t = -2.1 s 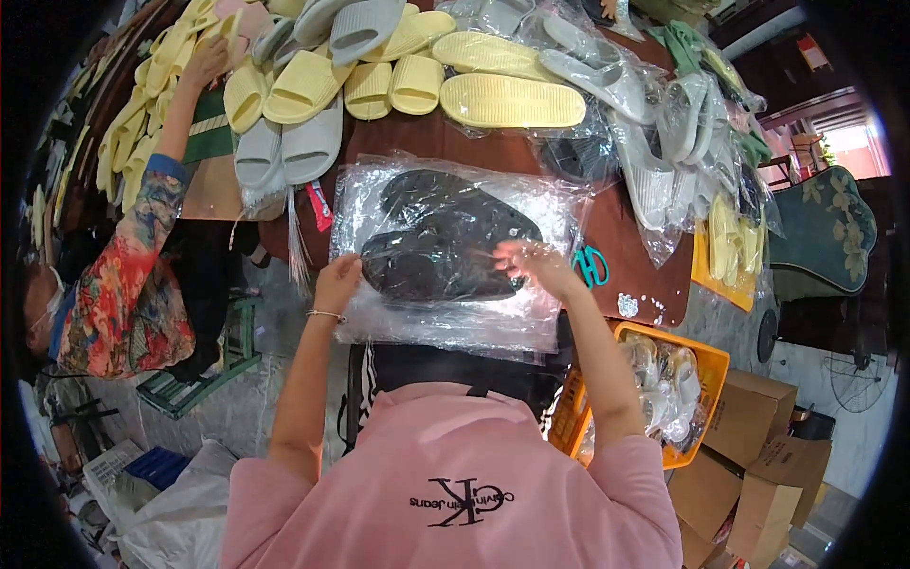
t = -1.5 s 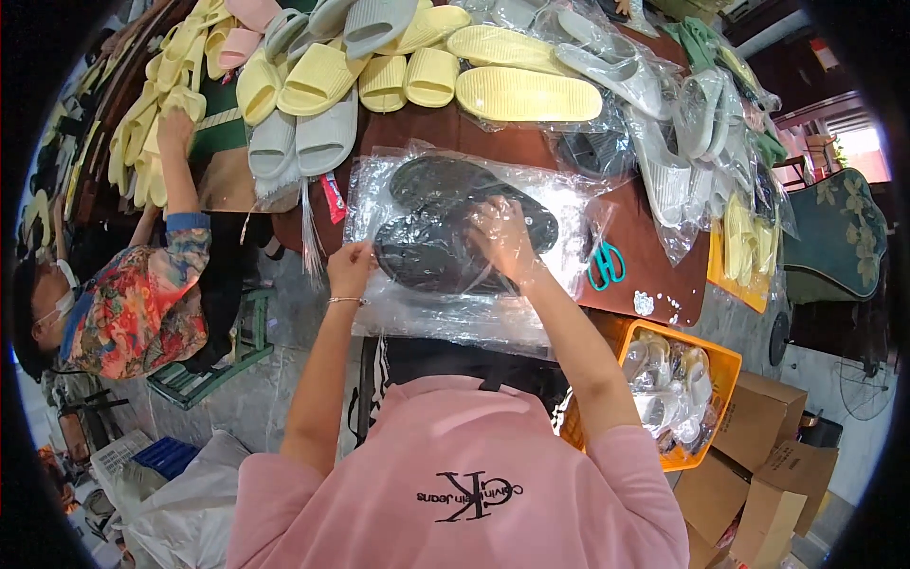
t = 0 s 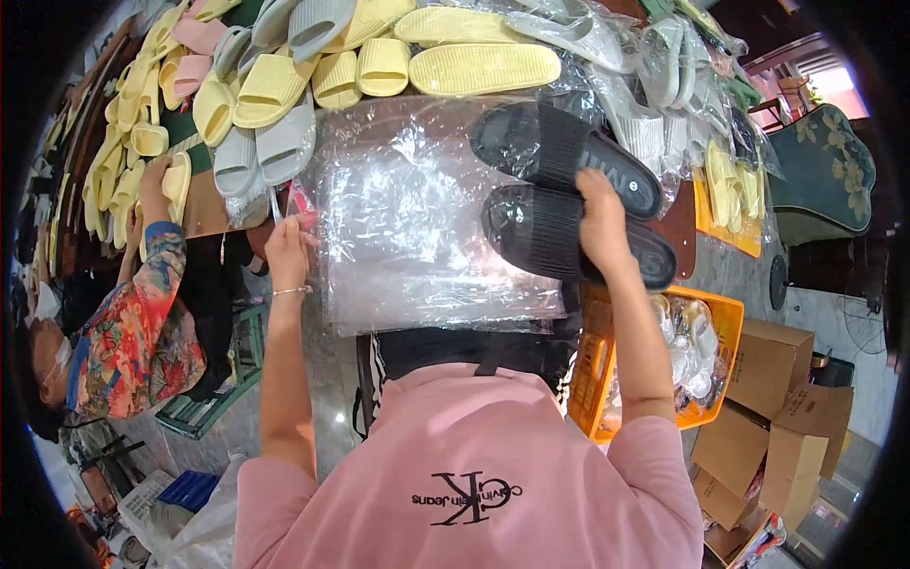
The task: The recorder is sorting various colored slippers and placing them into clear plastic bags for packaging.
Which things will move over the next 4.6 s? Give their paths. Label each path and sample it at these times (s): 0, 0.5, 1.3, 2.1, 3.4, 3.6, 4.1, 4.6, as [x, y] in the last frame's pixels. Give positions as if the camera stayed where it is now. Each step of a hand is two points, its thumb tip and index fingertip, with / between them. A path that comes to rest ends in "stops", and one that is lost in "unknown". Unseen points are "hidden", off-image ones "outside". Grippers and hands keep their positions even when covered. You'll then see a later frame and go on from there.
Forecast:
pair of black slippers: [569, 195] [626, 181] [453, 232] [453, 232] [453, 232] [453, 232] [449, 230] [441, 218]
clear plastic bag: [427, 206] [437, 231] stops
small white sticker: [633, 196] [576, 204] [507, 216] [505, 218] [588, 230] [629, 263] hidden hidden
left hand: [295, 218]/[312, 221] [341, 238]/[346, 240] [381, 232]/[360, 203] [447, 209]/[433, 174] [437, 212]/[430, 176] [437, 212]/[428, 175] [396, 205]/[377, 186] [382, 187]/[382, 175]
right hand: [587, 199]/[576, 182] [651, 215]/[666, 180] [524, 214]/[526, 208] [506, 221]/[510, 217] [583, 235]/[584, 234] [629, 259]/[632, 263] [549, 262]/[554, 247] [534, 255]/[545, 234]

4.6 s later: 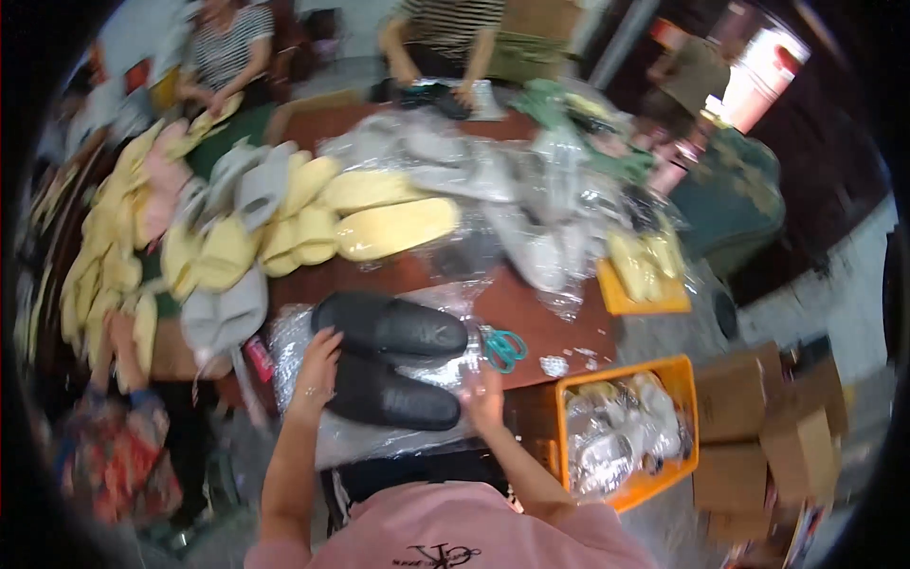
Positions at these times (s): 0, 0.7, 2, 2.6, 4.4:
pair of black slippers: [387, 361] [212, 148] [208, 200] stops
pair of light grey slippers: [552, 174] [552, 174] [569, 176] [415, 316] [404, 389]
clear plastic bag: [552, 175] [552, 175] [571, 173] [429, 320] [397, 389]
left hand: [335, 338]/[335, 326] [175, 172]/[182, 169] [390, 395]/[380, 366] [349, 314]/[382, 304] [319, 374]/[326, 372]
right hand: [472, 381]/[480, 362] [458, 399]/[462, 378] [583, 221]/[596, 205] [479, 366]/[474, 319] [442, 390]/[466, 365]

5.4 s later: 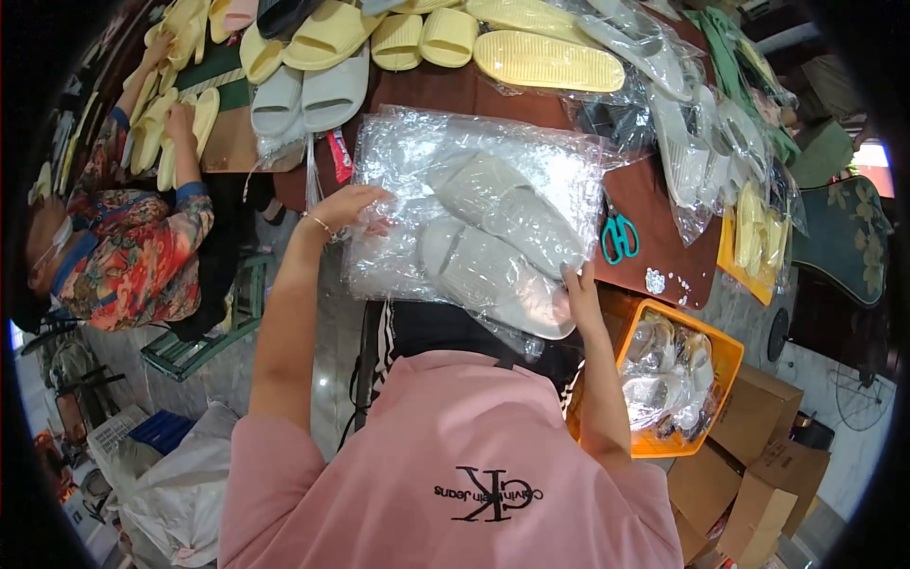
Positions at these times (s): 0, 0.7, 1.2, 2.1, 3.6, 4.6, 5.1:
pair of light grey slippers: [500, 245] [722, 230] [523, 172] [521, 167] [514, 174] [496, 203] [516, 215]
clear plastic bag: [476, 235] [473, 195] [462, 208] [457, 209] [465, 215] [469, 207] [472, 209]
left hand: [380, 192]/[393, 202] [392, 177]/[393, 164] [392, 181]/[394, 182] [382, 213]/[380, 211] [382, 230]/[372, 226] [378, 231]/[361, 229] [400, 163]/[390, 160]
right hand: [565, 266]/[572, 262] [729, 302]/[737, 284] [593, 183]/[594, 189] [524, 255]/[523, 232] [518, 173]/[513, 161] [507, 211]/[507, 199] [517, 217]/[524, 209]

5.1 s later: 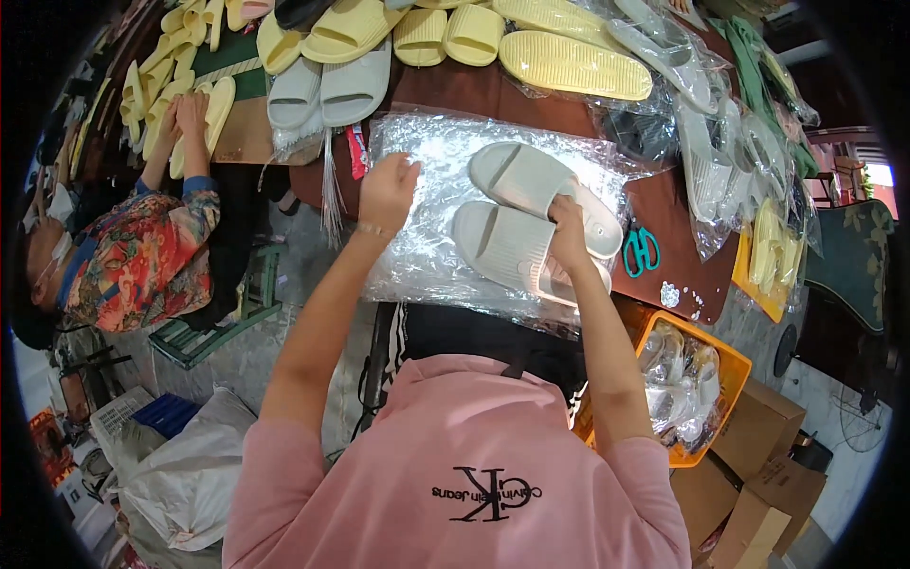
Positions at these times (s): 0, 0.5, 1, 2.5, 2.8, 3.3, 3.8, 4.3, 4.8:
pair of light grey slippers: [535, 222] [534, 221] [537, 220] [477, 163] [501, 231] [486, 217] [496, 229] stops
left hand: [418, 163]/[408, 160] [436, 120]/[428, 115] [419, 169]/[421, 173] [390, 256]/[390, 230] [411, 229]/[406, 193] [408, 226]/[405, 190] [404, 200]/[404, 175] [503, 203]/[510, 168] [502, 204]/[511, 168]
right hand: [535, 223]/[543, 215] [529, 221]/[537, 217] [536, 219]/[540, 209] [499, 172]/[493, 155] [509, 242]/[516, 218] [505, 229]/[502, 208] [571, 240]/[573, 223] [563, 230]/[566, 227] [562, 229]/[565, 227]

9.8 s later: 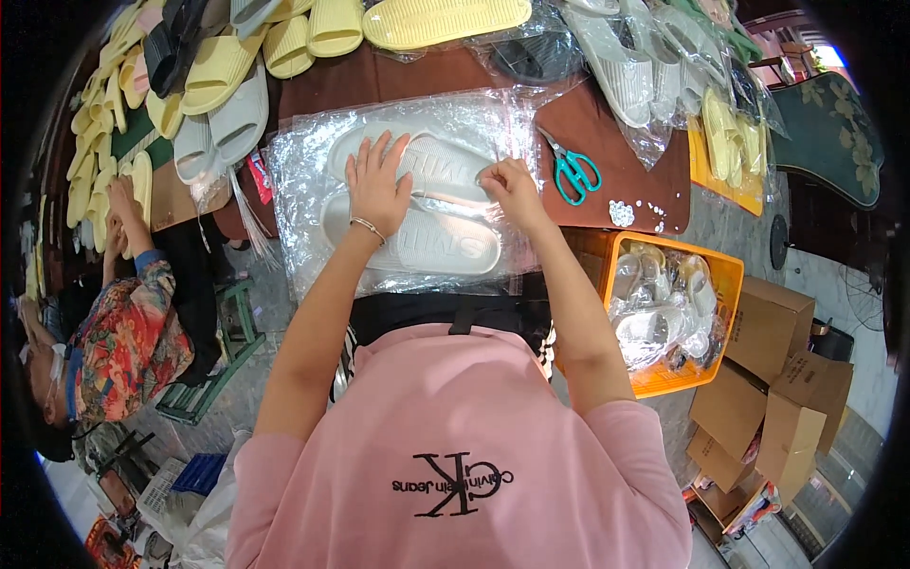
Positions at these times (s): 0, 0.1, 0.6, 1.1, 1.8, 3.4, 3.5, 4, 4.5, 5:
pair of light grey slippers: [414, 201] [414, 201] [432, 199] [423, 192] [413, 187] outside outside hidden hidden hidden
small white sticker: [479, 178] [497, 172] [642, 222] hidden hidden hidden hidden hidden hidden hidden
left hand: [406, 178]/[405, 139] [411, 176]/[412, 138] [420, 177]/[417, 134] [378, 189]/[357, 167] [369, 157]/[373, 158] unknown
right hand: [485, 182]/[487, 179] [499, 177]/[500, 175] [631, 222]/[634, 222] [554, 196]/[554, 195] [500, 199]/[519, 171] [491, 219]/[506, 189] [491, 215]/[505, 186] [490, 211]/[505, 180] [490, 210]/[504, 180] [508, 208]/[520, 184]

